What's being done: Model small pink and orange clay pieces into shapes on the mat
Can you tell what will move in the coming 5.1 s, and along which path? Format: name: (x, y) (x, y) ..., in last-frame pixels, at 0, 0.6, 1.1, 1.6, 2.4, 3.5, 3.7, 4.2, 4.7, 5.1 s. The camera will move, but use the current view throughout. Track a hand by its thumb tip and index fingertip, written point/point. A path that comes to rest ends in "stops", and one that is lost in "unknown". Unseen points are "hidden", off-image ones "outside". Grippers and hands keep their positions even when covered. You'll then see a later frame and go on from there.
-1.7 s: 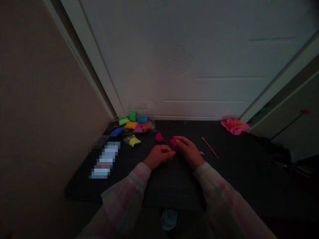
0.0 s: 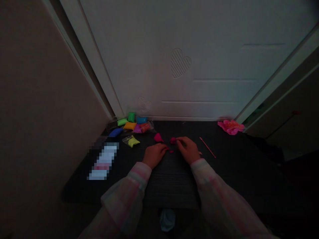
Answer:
thin pink clay strip: (168, 149) hidden hidden (169, 144) (169, 148) (179, 141) (182, 139) (176, 162) (179, 167) hidden
left hand: (167, 150)/(168, 149) (160, 143)/(161, 144) (151, 144)/(150, 135) (166, 146)/(166, 143) (168, 148)/(168, 149) (164, 152)/(165, 152) (165, 152)/(166, 151) (164, 149)/(165, 150) stops
right hand: (177, 142)/(174, 141) (172, 147)/(169, 145) (174, 144)/(173, 141) (171, 147)/(168, 145) (170, 150)/(167, 149) (179, 140)/(180, 142) (181, 138)/(180, 143) (176, 162)/(180, 165) (179, 174)/(180, 164) (180, 179)/(178, 165)

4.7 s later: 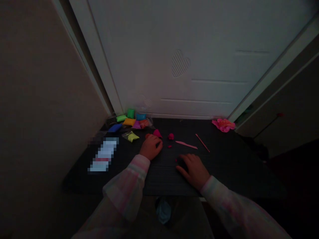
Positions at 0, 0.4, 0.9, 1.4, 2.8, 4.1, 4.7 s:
right hand: (177, 167)/(178, 158) (178, 170)/(176, 158) (178, 169)/(177, 157) (177, 172)/(174, 159) (176, 170)/(174, 156) (178, 167)/(177, 152) (178, 156)/(177, 156)

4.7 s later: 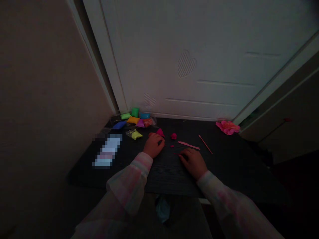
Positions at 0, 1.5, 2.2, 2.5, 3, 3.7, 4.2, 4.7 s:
left hand: (165, 141)/(165, 143) (165, 140)/(165, 143) (165, 141)/(165, 143) (166, 142)/(166, 144) (173, 148)/(174, 146) (153, 147)/(155, 146) (153, 149)/(156, 148) (156, 147)/(158, 146)
right hand: (180, 155)/(180, 156) (175, 165)/(173, 152) (175, 162)/(174, 150) (176, 162)/(174, 150) (175, 165)/(172, 152) (174, 165)/(172, 151) stops

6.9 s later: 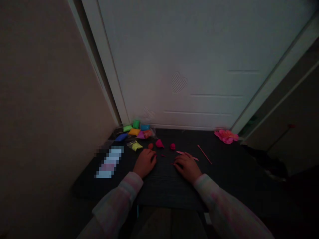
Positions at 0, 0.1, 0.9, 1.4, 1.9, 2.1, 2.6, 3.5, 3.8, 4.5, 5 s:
thin pink clay strip: (174, 164) (175, 164) (175, 147) (177, 146) (177, 147) (177, 148) (177, 151) (186, 143) (188, 142) (183, 145) (182, 145)
left hand: (156, 157)/(157, 155) (156, 157)/(157, 155) (171, 146)/(173, 145) (174, 148)/(175, 143) (174, 149)/(176, 148) (176, 151)/(177, 149) (176, 153)/(176, 154) (186, 171)/(187, 172) (176, 161)/(177, 162) (166, 158)/(165, 158) (161, 143)/(161, 142)
right hand: (176, 165)/(174, 165) (176, 164)/(174, 164) (178, 150)/(176, 149) (181, 149)/(179, 147) (179, 151)/(177, 148) (179, 151)/(177, 149) (178, 154)/(176, 153) (186, 146)/(185, 144) (188, 144)/(187, 143) (184, 147)/(182, 147) (184, 147)/(182, 146)

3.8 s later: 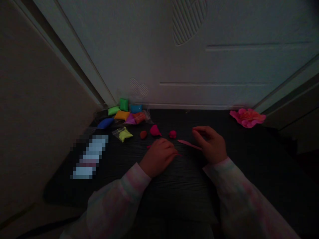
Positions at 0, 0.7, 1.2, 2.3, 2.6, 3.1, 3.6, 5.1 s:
thin pink clay strip: (193, 129) (186, 133) (185, 133) (185, 133) (184, 132) (176, 147) (168, 161) hidden
left hand: (175, 155)/(176, 156) (162, 150)/(161, 149) (154, 131)/(155, 129) (156, 133)/(156, 133) (159, 138)/(159, 135) (166, 134)/(168, 132) (160, 140)/(164, 139) (158, 136)/(162, 135)
right hand: (193, 132)/(192, 131) (186, 136)/(184, 135) (186, 136)/(184, 135) (186, 137)/(183, 136) (185, 136)/(183, 136) (187, 134)/(182, 135) (170, 162)/(170, 161) (174, 176)/(167, 158)

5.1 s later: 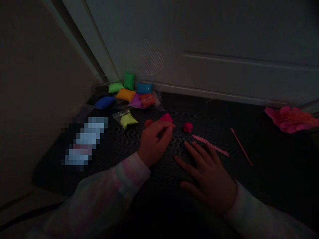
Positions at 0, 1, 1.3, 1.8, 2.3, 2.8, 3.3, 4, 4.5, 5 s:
thin pink clay strip: hidden (179, 162) (179, 160) (179, 154) (187, 155) (186, 164) (184, 159) (189, 142) (191, 144) (189, 145)
left hand: (171, 129)/(175, 128) (172, 129)/(175, 128) (172, 130)/(175, 128) (172, 130)/(176, 129) (171, 128)/(174, 127) (157, 117)/(159, 114) (156, 143)/(160, 139) (190, 145)/(189, 144) (198, 147)/(198, 144) (200, 145)/(194, 146)
right hand: (183, 177)/(177, 155) (182, 168)/(181, 158) (181, 162)/(180, 162) (186, 163)/(180, 154) (188, 157)/(186, 156) (186, 162)/(189, 162) (187, 159)/(188, 161) (193, 147)/(185, 140) (192, 147)/(187, 139) (192, 148)/(190, 143)

